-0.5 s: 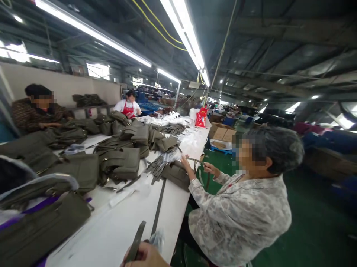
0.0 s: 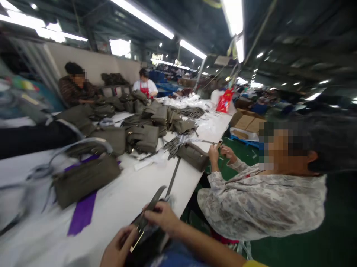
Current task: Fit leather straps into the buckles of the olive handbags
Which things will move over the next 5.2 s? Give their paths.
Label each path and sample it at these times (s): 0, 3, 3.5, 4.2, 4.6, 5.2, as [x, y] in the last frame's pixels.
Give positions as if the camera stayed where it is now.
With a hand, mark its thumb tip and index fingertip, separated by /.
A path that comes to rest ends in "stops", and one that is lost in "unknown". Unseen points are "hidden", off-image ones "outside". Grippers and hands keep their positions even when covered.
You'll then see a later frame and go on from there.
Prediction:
olive leather strap: [153, 202] [143, 197] [105, 205] [138, 188] [129, 202] [132, 193]
right hand: [145, 220]/[143, 212] [136, 203]/[132, 198] [108, 228]/[102, 206] [146, 162]/[115, 182] [118, 184]/[116, 186] [118, 214]/[119, 212]

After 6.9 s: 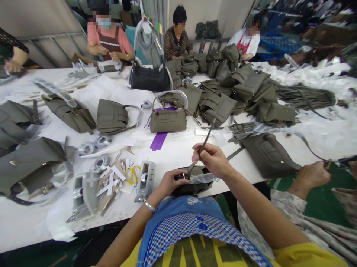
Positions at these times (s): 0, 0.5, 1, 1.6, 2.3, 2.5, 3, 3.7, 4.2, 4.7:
olive leather handbag: [192, 182] [191, 182] [189, 185] [185, 182] [184, 183] [189, 180] [193, 180] [189, 179] [189, 181] [186, 181]
olive leather strap: [201, 151] [195, 170] [188, 174] [165, 175] [170, 165] [206, 153] [211, 149] [188, 169] [197, 163] [197, 162]
left hand: [189, 181]/[188, 173] [187, 178]/[187, 170] [187, 179]/[187, 169] [151, 175]/[150, 177] [159, 166]/[159, 162] [174, 181]/[173, 169] [179, 176]/[180, 168] [181, 175]/[179, 170] [185, 176]/[181, 171] [184, 176]/[182, 170]
right hand: [202, 152]/[193, 148] [201, 166]/[203, 171] [188, 182]/[185, 170] [188, 179]/[186, 172] [178, 173]/[171, 164] [198, 152]/[190, 151] [205, 155]/[206, 151] [192, 169]/[195, 176] [186, 170]/[190, 170] [186, 171]/[191, 173]

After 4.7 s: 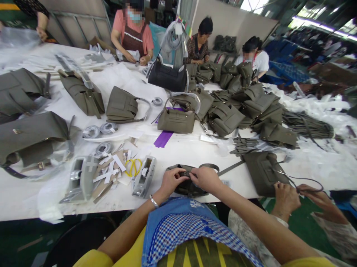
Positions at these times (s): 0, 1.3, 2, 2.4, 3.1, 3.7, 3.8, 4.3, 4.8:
olive leather handbag: [190, 183] [191, 182] [190, 182] [190, 182] [191, 177] [208, 179] [213, 181] [216, 187] [215, 189]
olive leather strap: [204, 167] [204, 167] [205, 162] [203, 158] [168, 169] [209, 166] [215, 167] [215, 181] [219, 184]
left hand: [188, 178]/[186, 172] [188, 180]/[188, 174] [188, 179]/[188, 173] [185, 178]/[186, 169] [141, 170]/[140, 166] [210, 163]/[213, 164] [217, 163]/[219, 165] [211, 184]/[210, 189] [212, 192]/[212, 192]
right hand: [191, 173]/[195, 176] [192, 175]/[195, 179] [191, 174]/[194, 175] [188, 176]/[188, 171] [194, 171]/[191, 167] [220, 161]/[213, 156] [227, 161]/[221, 155] [220, 171]/[208, 174] [237, 171]/[224, 168]

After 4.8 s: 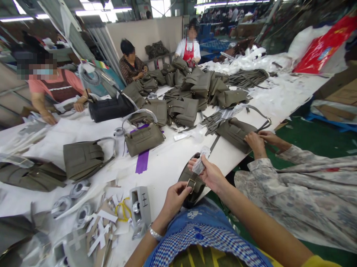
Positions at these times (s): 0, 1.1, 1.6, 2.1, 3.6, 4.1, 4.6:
olive leather handbag: [192, 183] [190, 182] [184, 181] [184, 178] [182, 175] [182, 182] [177, 189]
olive leather strap: [194, 177] [184, 182] [188, 169] [189, 170] [188, 169] [187, 171] [179, 174]
left hand: [192, 188]/[193, 187] [175, 196]/[179, 193] [183, 186]/[183, 183] [184, 183]/[185, 181] [182, 184]/[183, 183] [177, 168]/[181, 165] [179, 148]/[185, 150]
right hand: [201, 155]/[192, 160] [182, 191]/[180, 194] [187, 177]/[186, 175] [186, 185]/[185, 179] [189, 183]/[187, 176] [184, 185]/[184, 185] [181, 197]/[176, 194]

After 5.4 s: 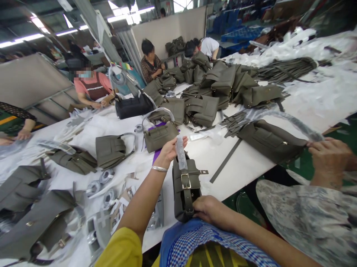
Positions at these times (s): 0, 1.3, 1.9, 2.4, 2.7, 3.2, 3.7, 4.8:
olive leather handbag: [186, 188] [188, 180] [188, 180] [188, 178] [185, 176] [183, 179] [179, 185] [184, 189]
olive leather strap: [186, 182] [193, 177] [198, 186] [193, 187] [186, 191] [179, 196] [174, 190] [178, 185]
left hand: [178, 139]/[185, 137] [192, 187]/[192, 177] [197, 199]/[198, 187] [193, 198]/[191, 190] [183, 201]/[183, 192] [172, 207]/[175, 192] [164, 193]/[169, 182] [184, 190]/[183, 178]
right hand: [193, 216]/[195, 218] [192, 197]/[187, 192] [203, 190]/[196, 182] [202, 181]/[190, 174] [193, 192]/[187, 185] [187, 196]/[184, 187] [184, 193]/[181, 184] [186, 190]/[185, 180]

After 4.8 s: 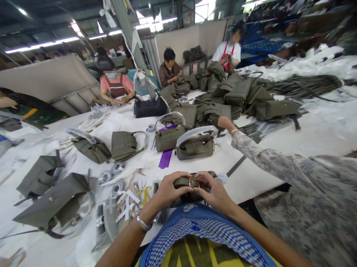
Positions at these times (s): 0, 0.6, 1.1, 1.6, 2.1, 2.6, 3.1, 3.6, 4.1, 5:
olive leather handbag: [192, 188] [197, 183] [199, 181] [200, 177] [198, 178] [197, 177] [190, 183] [191, 188] stops
olive leather strap: [187, 182] [193, 193] [200, 192] [203, 181] [205, 185] [205, 187] [214, 197] [220, 214] [213, 210] [209, 203]
left hand: [192, 188]/[192, 177] [202, 202]/[201, 192] [209, 201]/[206, 189] [201, 189]/[198, 182] [197, 190]/[201, 185] [199, 194]/[204, 185] [206, 197]/[209, 193] [212, 211]/[213, 207] [208, 209]/[211, 204] [208, 208]/[211, 204]
right hand: [194, 188]/[194, 179] [201, 204]/[203, 195] [210, 194]/[209, 195] [213, 178]/[208, 173] [213, 179]/[205, 175] [214, 182]/[207, 177] [221, 197]/[218, 189] [228, 217]/[228, 204] [220, 213]/[218, 202] [217, 214]/[215, 202]

